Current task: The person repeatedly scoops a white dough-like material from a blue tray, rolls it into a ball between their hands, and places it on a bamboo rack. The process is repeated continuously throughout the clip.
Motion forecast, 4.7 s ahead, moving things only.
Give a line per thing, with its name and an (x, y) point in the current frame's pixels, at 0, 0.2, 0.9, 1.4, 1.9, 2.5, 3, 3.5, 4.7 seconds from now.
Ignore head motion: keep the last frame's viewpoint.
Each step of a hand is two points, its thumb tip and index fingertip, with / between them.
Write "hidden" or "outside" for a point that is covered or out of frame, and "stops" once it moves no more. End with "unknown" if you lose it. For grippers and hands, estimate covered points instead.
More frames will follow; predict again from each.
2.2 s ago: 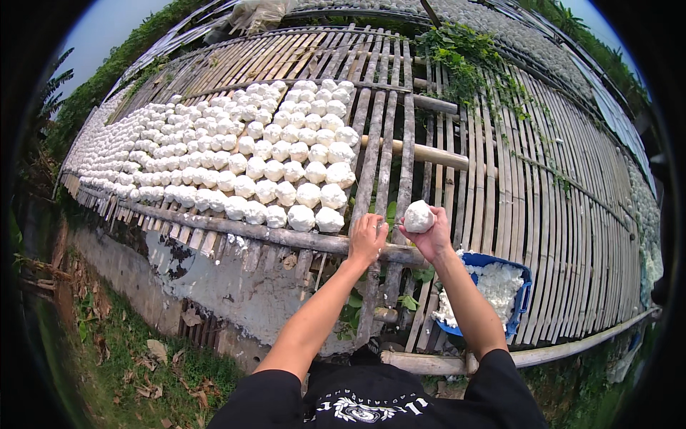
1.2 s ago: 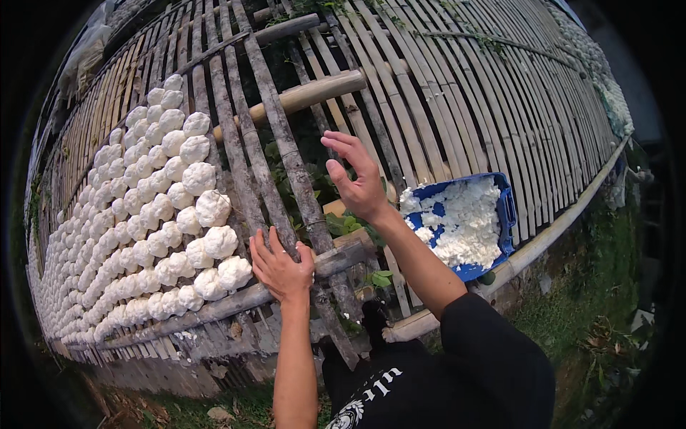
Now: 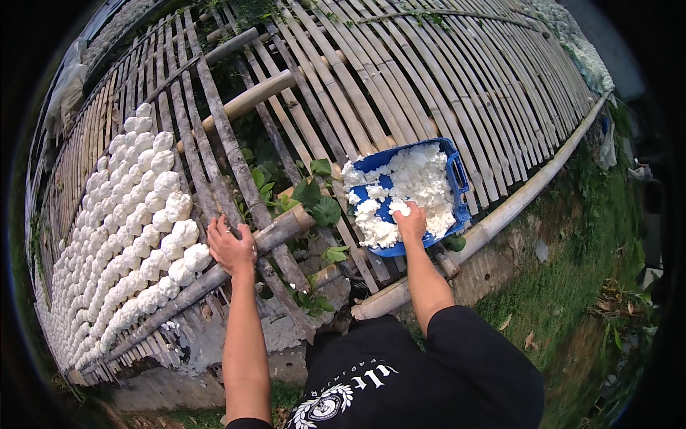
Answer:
white dough ball: (403, 209) (405, 207) (411, 208) (426, 198) (429, 202) (346, 278) (339, 278) (324, 274) (302, 317)
left hand: (239, 226)/(221, 217) (239, 226)/(222, 217) (241, 225)/(222, 216) (288, 244)/(264, 230) (355, 257)/(358, 244) (323, 261)/(348, 256) (307, 264)/(334, 256) (305, 267)/(317, 250) (271, 299)/(302, 273)
right hand: (396, 214)/(406, 203) (395, 213)/(409, 198) (401, 221)/(407, 203) (420, 194)/(424, 182) (434, 199)/(432, 188) (392, 211)/(396, 200) (386, 224)/(383, 212) (313, 286)/(310, 261) (292, 339)/(278, 316)

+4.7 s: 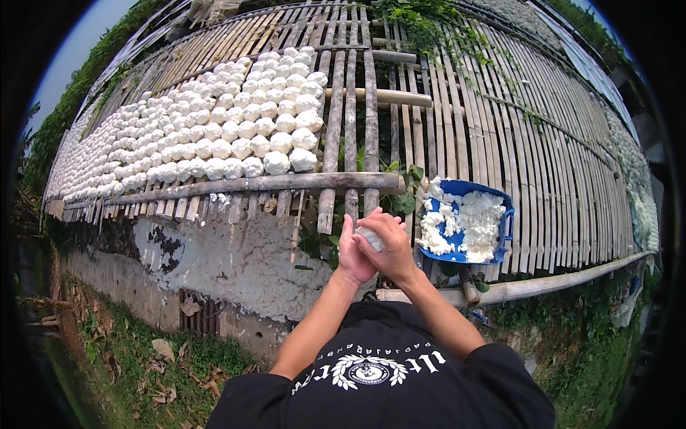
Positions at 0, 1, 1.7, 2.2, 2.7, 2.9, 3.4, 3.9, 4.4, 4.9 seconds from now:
white dough ball: (370, 237) (366, 243) (360, 242) (361, 239) (365, 235) (363, 237) (362, 246) (360, 236) (355, 221) (361, 215)
left hand: (353, 212)/(388, 209) (341, 210)/(374, 189) (342, 215)/(378, 210) unknown
right hand: (353, 247)/(359, 219) (347, 253)/(347, 231) (349, 249)/(352, 223) (347, 247)/(347, 225) (351, 249)/(347, 221) (354, 246)/(349, 223) (351, 257)/(347, 235) (349, 252)/(345, 225) (339, 236)/(345, 209) (353, 236)/(348, 207)

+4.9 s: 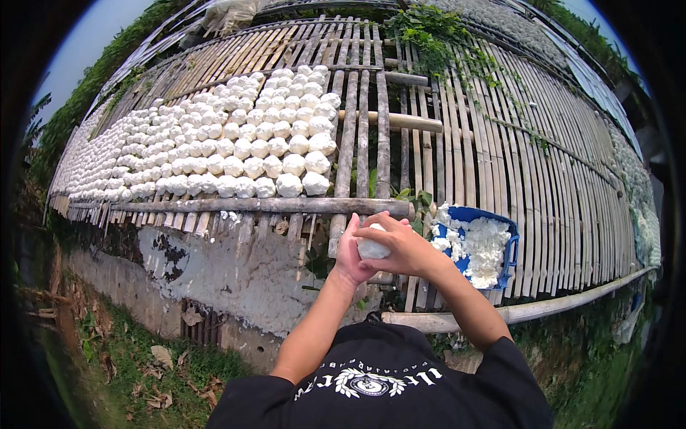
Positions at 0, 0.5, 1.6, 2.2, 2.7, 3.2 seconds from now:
white dough ball: (373, 243) (387, 130) (332, 88) stops
left hand: (352, 213)/(391, 214) (372, 193)/(365, 188) (366, 202)/(357, 195) (351, 197)/(346, 193) stops
right hand: (364, 264)/(360, 236) (388, 122)/(385, 123) (473, 211)/(473, 204) (425, 247)/(437, 238) (426, 258)/(449, 246) (442, 260)/(449, 248)

